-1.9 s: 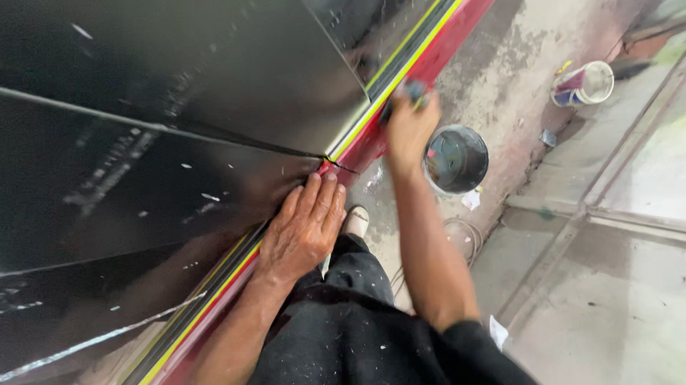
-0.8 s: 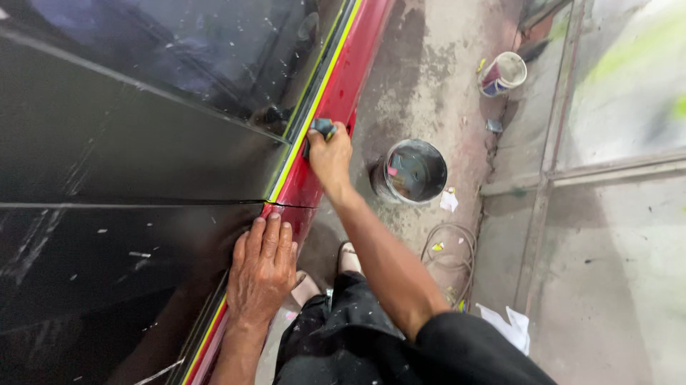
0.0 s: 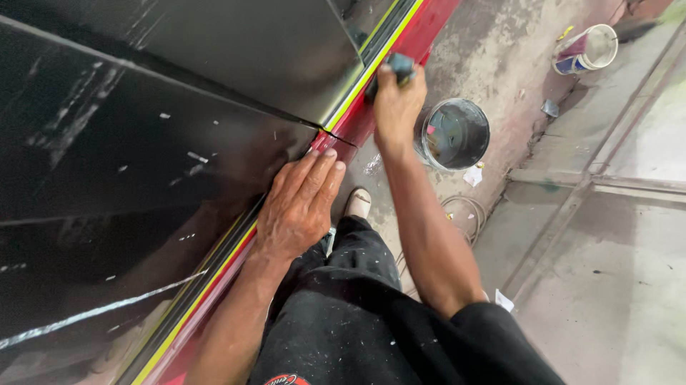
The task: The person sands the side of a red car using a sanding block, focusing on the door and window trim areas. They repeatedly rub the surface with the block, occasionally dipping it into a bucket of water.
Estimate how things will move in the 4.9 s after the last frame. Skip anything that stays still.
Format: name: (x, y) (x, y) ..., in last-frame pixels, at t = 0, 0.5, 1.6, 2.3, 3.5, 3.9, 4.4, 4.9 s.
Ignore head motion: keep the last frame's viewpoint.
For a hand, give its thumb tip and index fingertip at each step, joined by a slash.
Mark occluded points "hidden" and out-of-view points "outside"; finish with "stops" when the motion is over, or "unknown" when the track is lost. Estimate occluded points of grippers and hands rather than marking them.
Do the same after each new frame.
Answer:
dark blue-gray sanding block: (394, 71) (356, 126) (354, 129) (352, 133) (354, 127) (352, 133) (376, 99) (419, 37)
right hand: (372, 91)/(375, 89) (358, 109)/(363, 103) (363, 110)/(367, 101) (359, 116)/(363, 111) (369, 108)/(371, 97) (365, 111)/(368, 104) (375, 93)/(378, 88) (407, 43)/(411, 38)

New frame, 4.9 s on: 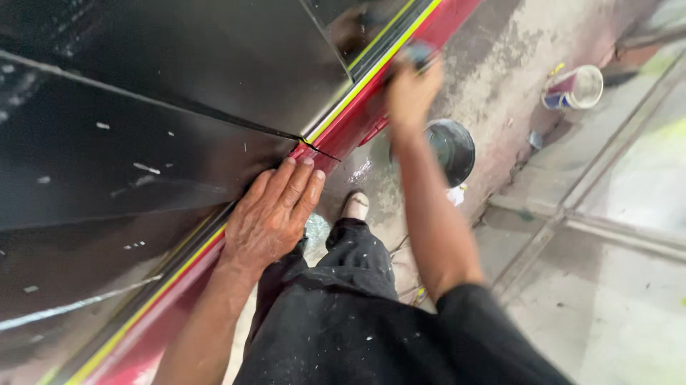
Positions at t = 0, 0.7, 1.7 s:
dark blue-gray sanding block: (415, 57) (394, 55) (353, 73)
left hand: (305, 199)/(317, 169) (362, 123)/(350, 94) (182, 187)/(143, 215)
right hand: (402, 61)/(406, 56) (411, 61)/(398, 45) (361, 72)/(347, 76)

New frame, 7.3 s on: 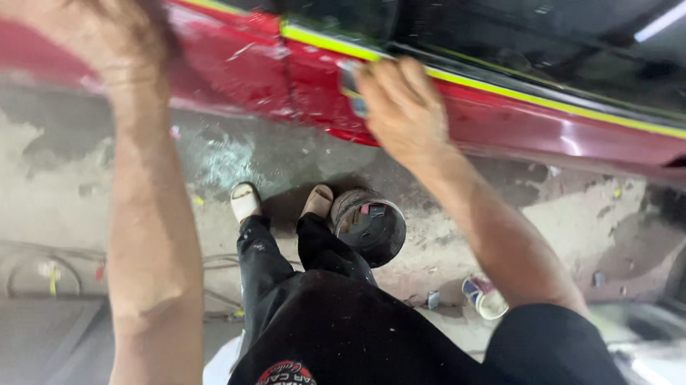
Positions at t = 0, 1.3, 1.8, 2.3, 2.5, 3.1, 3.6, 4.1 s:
dark blue-gray sanding block: (356, 87) (455, 116) (313, 83) (328, 87) (330, 89) (487, 197) (436, 252) (444, 201)
right hand: (388, 103)/(380, 79) (453, 120)/(454, 102) (348, 100)/(343, 75) (352, 103)/(339, 71) (353, 106)/(341, 75) (476, 191)/(484, 195) (438, 246)/(440, 242) (430, 207)/(437, 202)

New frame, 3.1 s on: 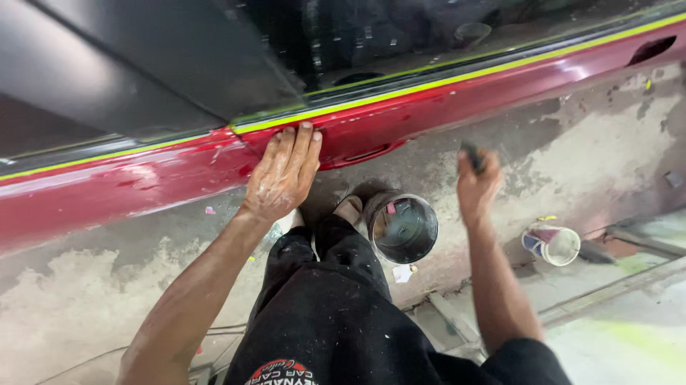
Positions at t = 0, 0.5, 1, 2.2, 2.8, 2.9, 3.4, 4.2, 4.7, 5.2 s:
dark blue-gray sanding block: (472, 157) (456, 222) (431, 178) (394, 128) (416, 132) (420, 135) (462, 127) (437, 136) (435, 138) (460, 127)
left hand: (311, 162)/(315, 134) (467, 133)/(474, 98) (441, 177)/(437, 166) (369, 144)/(380, 125) (360, 145)/(380, 128) (360, 146)/(379, 130) (357, 150)/(379, 132) stops
right hand: (460, 156)/(469, 157) (454, 216)/(456, 212) (424, 188)/(428, 181) (409, 122)/(406, 128) (442, 125)/(445, 128) (447, 126)/(448, 132) (483, 117)/(479, 126) (469, 127)/(467, 136) (459, 133)/(459, 138) (470, 125)/(468, 129)

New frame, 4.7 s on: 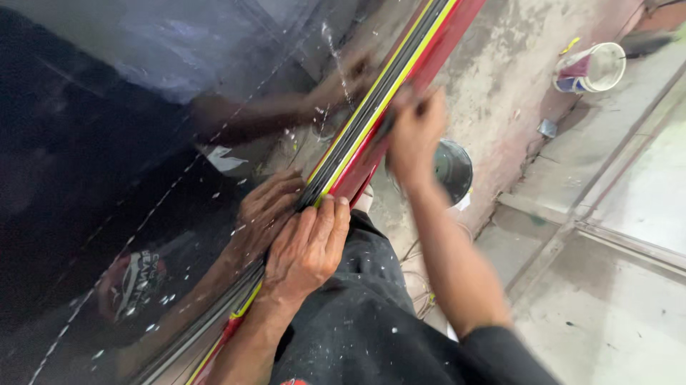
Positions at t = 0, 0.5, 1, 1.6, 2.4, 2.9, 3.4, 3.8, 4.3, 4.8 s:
dark blue-gray sanding block: (398, 109) (414, 86) (433, 53) (403, 95) outside (450, 4) (444, 13) outside outside outside
left hand: (333, 222)/(339, 196) (334, 221)/(338, 194) (332, 220)/(337, 194) (337, 218)/(338, 194) (403, 120)/(405, 98) (394, 105)/(405, 77) (396, 111)/(403, 82) (402, 109)/(408, 78) (394, 114)/(399, 86) (390, 122)/(394, 96)
right hand: (417, 87)/(420, 92) (423, 77)/(423, 81) (434, 64)/(432, 70) (427, 71)/(429, 67) outside outside outside outside outside outside

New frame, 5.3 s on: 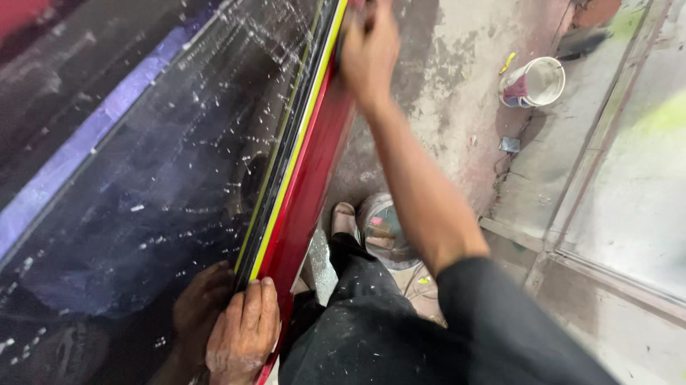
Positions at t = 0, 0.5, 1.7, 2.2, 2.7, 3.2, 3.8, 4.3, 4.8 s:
dark blue-gray sanding block: (349, 30) (363, 16) (354, 46) (356, 42) (348, 58) (346, 56) (323, 137) (350, 55) (353, 49)
right hand: (350, 42)/(357, 41) (358, 26)/(365, 20) (360, 48)/(361, 44) (362, 30)/(366, 28) (356, 52)/(363, 47) (354, 30)/(359, 27) (336, 108)/(342, 83) (364, 28)/(366, 23) (365, 26)/(370, 27)

